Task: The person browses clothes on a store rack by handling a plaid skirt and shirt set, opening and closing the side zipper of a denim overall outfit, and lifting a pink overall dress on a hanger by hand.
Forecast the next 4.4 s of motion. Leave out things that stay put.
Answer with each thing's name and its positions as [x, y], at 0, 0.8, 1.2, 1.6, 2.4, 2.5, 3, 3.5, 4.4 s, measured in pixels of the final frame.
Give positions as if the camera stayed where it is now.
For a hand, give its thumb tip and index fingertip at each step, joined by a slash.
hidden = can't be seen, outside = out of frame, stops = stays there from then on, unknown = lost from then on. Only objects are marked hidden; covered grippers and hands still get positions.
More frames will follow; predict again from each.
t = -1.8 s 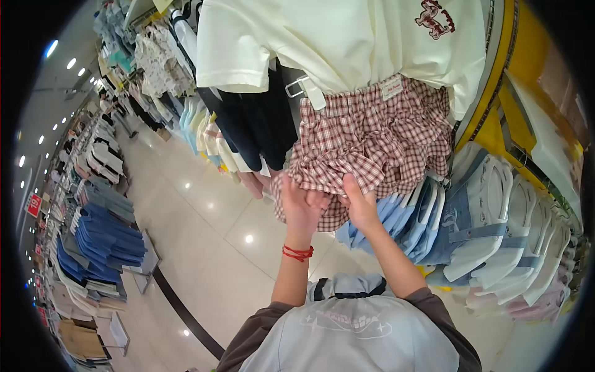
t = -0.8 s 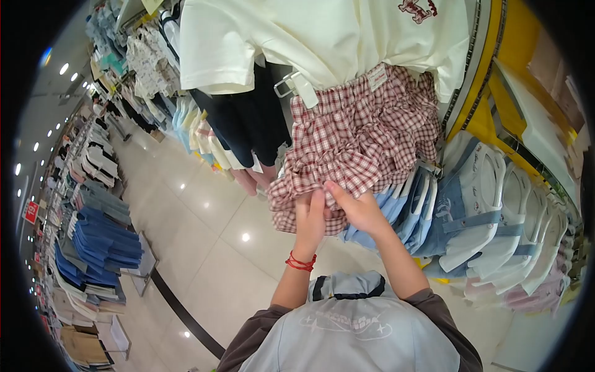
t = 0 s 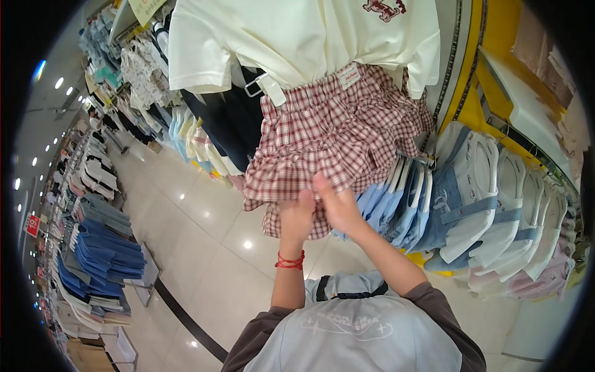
red plaid ruffled skirt: [330, 144] [330, 148] [327, 144] [339, 144] [350, 149] [347, 149] [331, 169] [321, 179] [295, 192]
cream polo shirt with dog emblem: [307, 35] [313, 37] [316, 35] [323, 38] [347, 44] [345, 44] [347, 57] [340, 65] [320, 78]
left hand: [292, 184]/[307, 198] [294, 171]/[314, 180] [322, 178]/[332, 179] [321, 175]/[338, 180] [326, 172]/[338, 177] [338, 174]/[345, 185] [307, 170]/[318, 153] [291, 182]/[299, 167] [269, 202]/[264, 177]
right hand: [319, 176]/[312, 181] [352, 158]/[336, 159] [363, 147]/[346, 150] [372, 151]/[355, 151] [365, 168]/[353, 167] [363, 171]/[348, 167] [365, 182]/[341, 191] [344, 202]/[341, 220] [343, 164]/[337, 180]

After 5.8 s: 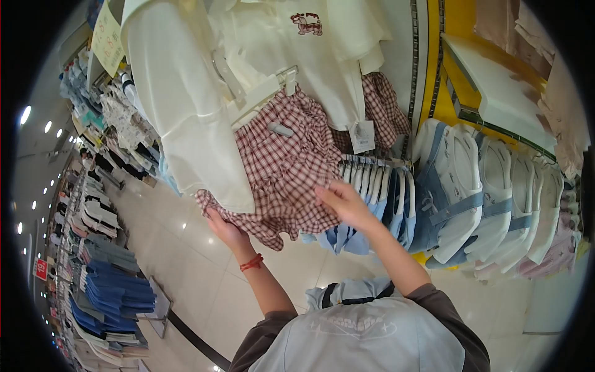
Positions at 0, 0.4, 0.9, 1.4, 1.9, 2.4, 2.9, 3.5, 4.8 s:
red plaid ruffled skirt: [284, 172] [275, 215] [271, 185] [322, 197] [330, 193] [314, 185] [291, 176] [310, 175] [301, 173]
cream polo shirt with dog emblem: [191, 102] [243, 104] [242, 67] [277, 59] [291, 56] [273, 59] [263, 56] stops
left hand: [208, 207]/[207, 194] [258, 222]/[256, 207] [316, 219]/[326, 229] [285, 255]/[315, 236] [331, 243]/[327, 226] [326, 242]/[322, 225] [307, 235]/[308, 238] [273, 227]/[275, 215] [246, 222]/[231, 217]
right hand: [315, 191]/[325, 203] [265, 132]/[271, 111] [313, 212]/[316, 195] [339, 248]/[341, 233] [341, 256]/[338, 242] [365, 230]/[369, 217] [352, 231]/[348, 220] [367, 225]/[362, 220] [382, 223]/[384, 212]

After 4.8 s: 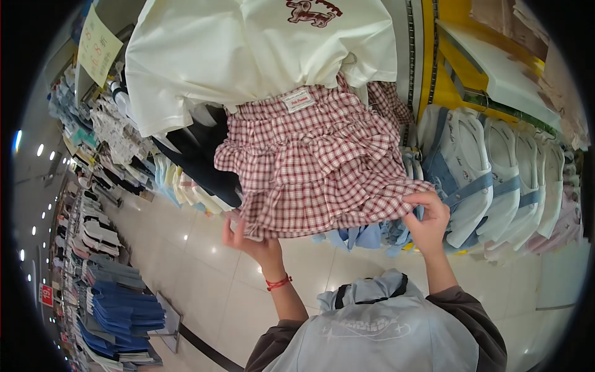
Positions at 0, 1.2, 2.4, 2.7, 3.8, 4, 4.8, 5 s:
red plaid ruffled skirt: [316, 166] [329, 144] [328, 168] [327, 157] [335, 152] [322, 154] [313, 173] [310, 167]
cream polo shirt with dog emblem: [260, 51] [260, 51] [260, 51] [260, 51] [260, 51] [260, 51] [253, 46] [249, 45]
left hand: [258, 225]/[242, 221] [288, 212]/[279, 194] [281, 144]/[280, 150] [272, 89]/[271, 109] [322, 141]/[316, 140] [295, 104]/[279, 91] [280, 115]/[257, 121] [282, 117]/[258, 123]
right hand: [405, 210]/[406, 198] [416, 181]/[404, 168] [379, 156]/[381, 156] [393, 123]/[407, 113] [368, 169]/[367, 165] [355, 175]/[350, 165] [320, 109]/[328, 87] [319, 104]/[330, 83]

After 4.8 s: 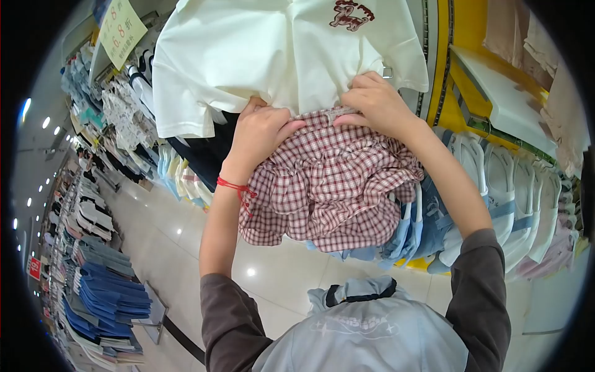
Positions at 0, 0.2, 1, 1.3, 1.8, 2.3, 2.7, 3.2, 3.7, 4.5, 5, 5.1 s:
red plaid ruffled skirt: [325, 181] [323, 176] [331, 161] [331, 161] [328, 161] [326, 159] [295, 167] [347, 136] [347, 136] [315, 180] [323, 154] [330, 162]
cream polo shirt with dog emblem: [288, 56] [286, 55] [300, 51] [301, 55] [293, 61] [301, 62] [301, 62] [301, 62] [301, 62] [314, 54] [242, 82] [249, 81]
left hand: [302, 124]/[280, 126] [304, 126]/[281, 128] [262, 131]/[260, 123] [257, 131]/[254, 136] [253, 133]/[246, 139] [288, 200]/[286, 189] [346, 259]/[348, 256] [348, 223]/[335, 210] [360, 230]/[349, 219] [382, 110]/[359, 79] [319, 102]/[279, 86] [334, 103]/[302, 76]
right hand: [340, 123]/[349, 103] [340, 119]/[352, 100] [372, 95]/[373, 107] [387, 90]/[393, 102] [385, 94]/[394, 100] [383, 178]/[387, 159] [337, 233]/[337, 226] [372, 257]/[378, 246] [380, 249]/[381, 242] [360, 258]/[351, 251] [376, 131]/[394, 103] [365, 124]/[380, 99]

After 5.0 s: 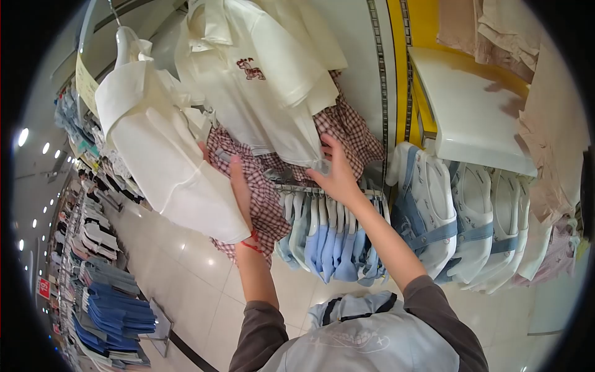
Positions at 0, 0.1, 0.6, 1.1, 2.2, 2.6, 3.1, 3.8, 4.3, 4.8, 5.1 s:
red plaid ruffled skirt: [256, 200] [260, 208] [249, 234] [244, 229] [232, 240] [261, 218] [260, 185] [260, 184] [213, 186] [233, 186] [235, 186]
cream polo shirt with dog emblem: [167, 153] [170, 154] [168, 146] [150, 146] [210, 145] [224, 101] [224, 101] [224, 101] [208, 107] [160, 143] [159, 141]
second cream polo shirt with tag: [260, 88] [260, 87] [228, 100] [213, 102] [282, 87] hidden hidden hidden [247, 80] stops
second red plaid skirt: [339, 135] [339, 135] [291, 139] [271, 154] [341, 152] hidden hidden hidden [333, 146] stops
left hand: [238, 156]/[201, 147] [253, 153]/[216, 136] [244, 166]/[218, 148] [236, 160]/[207, 135] [305, 223]/[302, 193] [250, 210]/[229, 186] [316, 193]/[305, 161] [310, 191]/[292, 167] [275, 174]/[230, 156] [222, 209]/[198, 188] [232, 216]/[211, 192]
right hand: [311, 168]/[327, 135] [298, 162]/[316, 131] [301, 175]/[305, 151] [277, 198]/[268, 180] [328, 139]/[341, 124] [322, 156]/[327, 147] [348, 143]/[347, 141] [317, 156]/[326, 139] [231, 197]/[221, 181] [178, 248]/[159, 233] [181, 248]/[161, 228]

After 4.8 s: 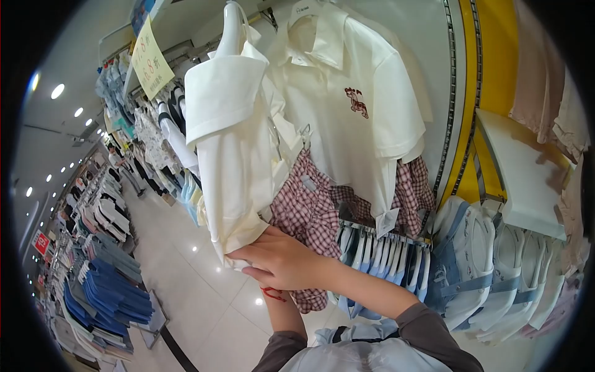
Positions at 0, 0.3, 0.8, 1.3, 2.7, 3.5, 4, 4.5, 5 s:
red plaid ruffled skirt: [305, 214] [309, 215] [342, 235] [315, 239] [299, 244] [299, 254] [295, 252] [318, 263] [320, 273]
cream polo shirt with dog emblem: [237, 149] [237, 147] [312, 113] [308, 122] [316, 141] [322, 140] [319, 139] [329, 141] [270, 165]
left hand: [299, 237]/[271, 208] [309, 246]/[286, 216] [351, 206]/[341, 193] [352, 197]/[345, 193] [301, 217]/[280, 203] [283, 216]/[279, 201] [281, 220]/[269, 212] [294, 226]/[289, 222] [288, 245]/[287, 244]
right hand: [248, 272]/[231, 254] [251, 273]/[237, 249] [380, 177]/[410, 156] [372, 177]/[378, 165] [346, 223]/[355, 204] [244, 194]/[259, 183] [245, 180]/[268, 180] [254, 164]/[274, 166] [288, 196]/[285, 183]

